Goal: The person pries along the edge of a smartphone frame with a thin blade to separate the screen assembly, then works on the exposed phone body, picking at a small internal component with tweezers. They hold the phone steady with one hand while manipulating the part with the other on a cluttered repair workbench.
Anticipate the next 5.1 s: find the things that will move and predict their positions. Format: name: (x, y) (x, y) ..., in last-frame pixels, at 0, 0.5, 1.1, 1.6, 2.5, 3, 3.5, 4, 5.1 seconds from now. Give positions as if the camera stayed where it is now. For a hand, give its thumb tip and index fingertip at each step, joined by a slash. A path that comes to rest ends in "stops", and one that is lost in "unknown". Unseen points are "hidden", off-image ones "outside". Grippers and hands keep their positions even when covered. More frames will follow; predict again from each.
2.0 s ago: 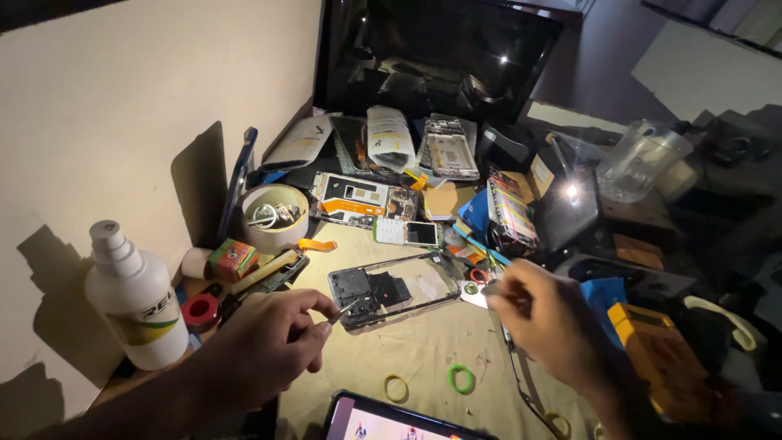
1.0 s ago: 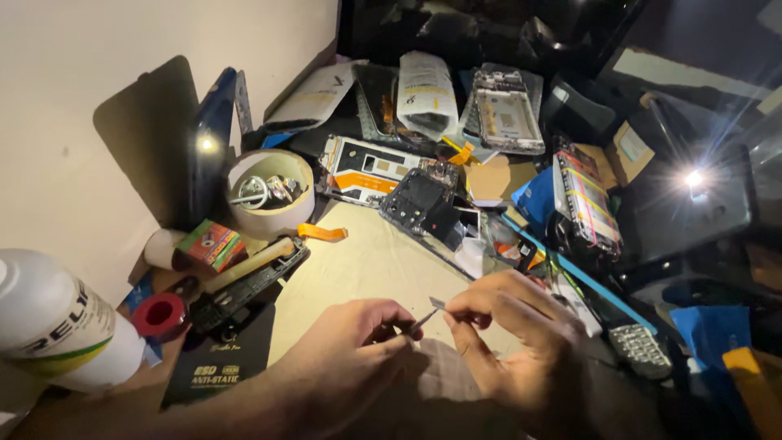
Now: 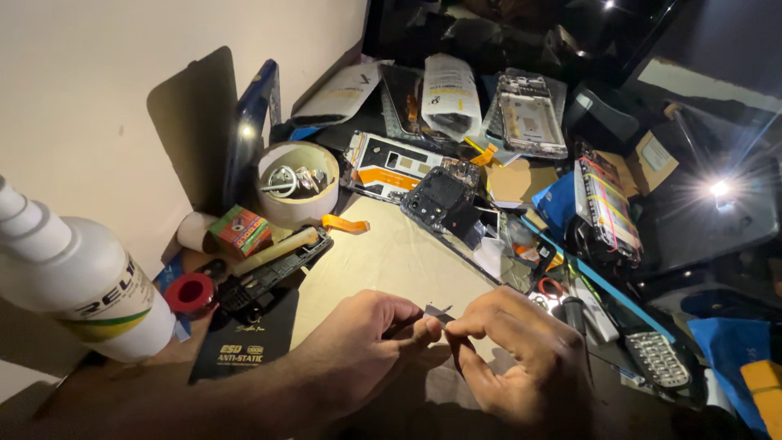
left hand: (444, 328)/(446, 353) (443, 323)/(422, 367) (443, 321)/(402, 366) (446, 319)/(401, 363) (435, 320)/(432, 358) (427, 333)/(426, 342) (431, 328)/(433, 356) (447, 344)/(442, 352) (445, 352)/(440, 359)
right hand: (463, 343)/(459, 325) (459, 336)/(460, 323) (457, 337)/(462, 325) (462, 334)/(464, 322) (468, 322)/(474, 312) (460, 336)/(466, 323) (455, 341)/(457, 331) (450, 348)/(456, 334) (449, 345)/(457, 326)

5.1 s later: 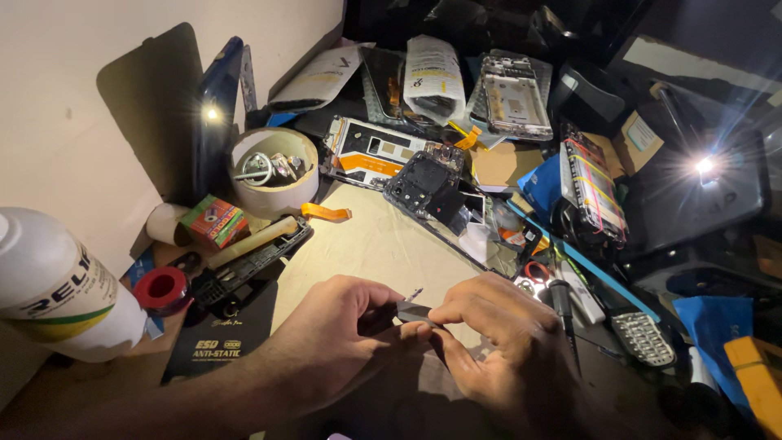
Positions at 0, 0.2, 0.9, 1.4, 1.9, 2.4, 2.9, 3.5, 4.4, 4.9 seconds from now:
thin metal tweezers: (408, 299) (410, 303) (407, 316) (406, 316) (409, 314) (420, 311) (411, 308) stops
small razor blade: (413, 312) (414, 313) (420, 308) (422, 308) (425, 307) (431, 298) (428, 300) (407, 309) (420, 309) (422, 315)
left hand: (431, 339)/(426, 346) (426, 337)/(422, 351) (431, 332)/(409, 365) (434, 334)/(416, 358) (434, 327)/(429, 358) (430, 329)/(400, 365) (408, 327)/(426, 341) (433, 318)/(415, 358) (416, 316)/(431, 305) (404, 318)/(426, 297)
right hand: (435, 333)/(443, 313) (438, 336)/(443, 318) (446, 340)/(449, 322) (445, 338)/(453, 321) (446, 343)/(453, 325) (448, 318)/(464, 316) (443, 317)/(447, 303) (435, 334)/(434, 315) (435, 342)/(433, 327) (431, 353)/(430, 329)

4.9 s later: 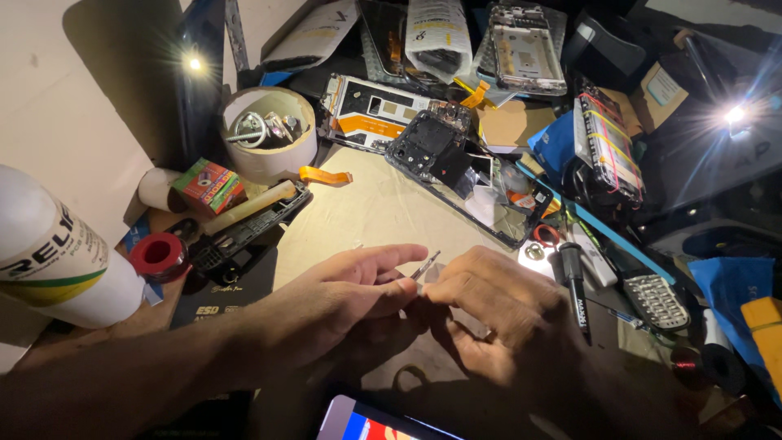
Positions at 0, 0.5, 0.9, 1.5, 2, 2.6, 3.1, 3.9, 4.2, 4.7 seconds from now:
small razor blade: (426, 279) (420, 275) (421, 271) (423, 268) (431, 255) hidden hidden (422, 269) (426, 264) (427, 263)
left hand: (408, 283)/(430, 263) (414, 278)/(439, 274) (420, 280)/(433, 309) (423, 281)/(420, 321) (421, 270)/(418, 319) (389, 293)/(413, 292) (423, 277)/(429, 300) (426, 282)/(404, 323) (433, 278)/(390, 332) (426, 278)/(407, 323)
right hand: (436, 317)/(434, 292) (439, 298)/(441, 281) (442, 295)/(443, 282) (440, 299)/(444, 284) (450, 270)/(454, 262) (451, 280)/(452, 268) (437, 303)/(441, 288) (445, 304)/(445, 285) (450, 291)/(451, 275) (444, 282)/(450, 277)

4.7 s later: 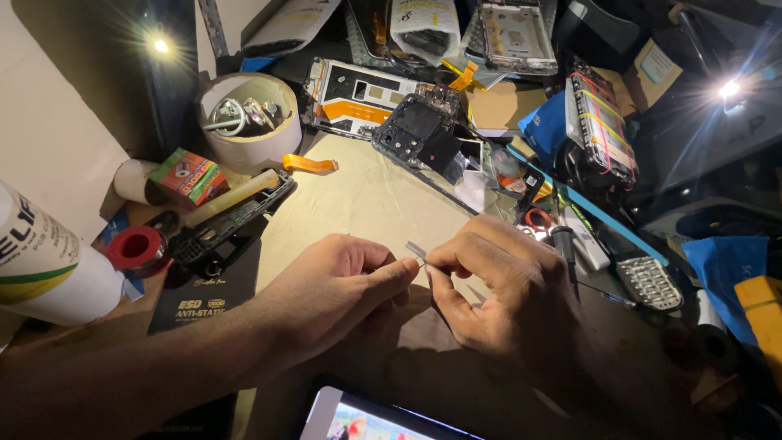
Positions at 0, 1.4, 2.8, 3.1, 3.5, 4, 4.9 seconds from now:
small razor blade: (417, 251) (405, 251) (442, 276) stops
left hand: (416, 266)/(399, 312) (409, 279)/(403, 308) (416, 283)/(414, 294) (420, 284)/(413, 297) (417, 286)/(415, 299) (421, 282)/(410, 300) (413, 279)/(420, 288)
right hand: (435, 269)/(440, 264) (427, 269)/(420, 254) (446, 244)/(442, 233) stops

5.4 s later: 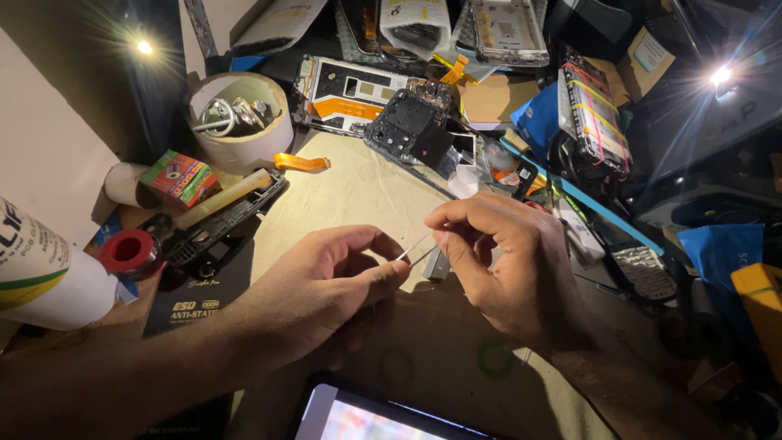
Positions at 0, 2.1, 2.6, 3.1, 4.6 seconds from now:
black smartphone frame: (434, 150) hidden hidden hidden (411, 192)
thin metal tweezers: (413, 254) hidden hidden hidden (469, 213)

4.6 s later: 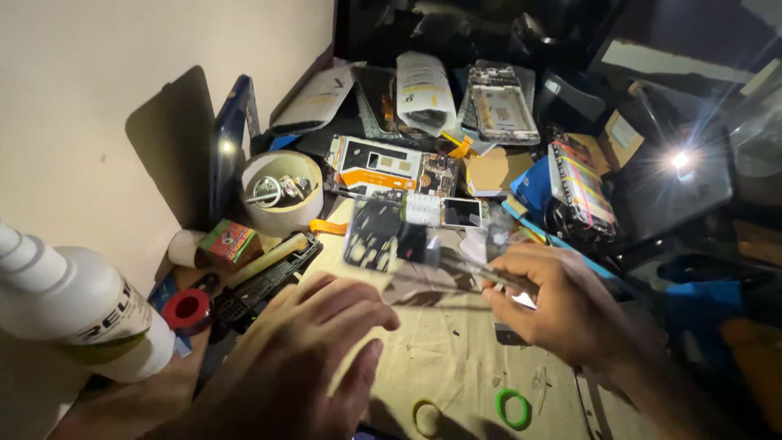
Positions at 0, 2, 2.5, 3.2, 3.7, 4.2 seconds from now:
black smartphone frame: (422, 248) hidden hidden (367, 289) (376, 302) (376, 315)
thin metal tweezers: (477, 269) hidden hidden hidden hidden (492, 246)

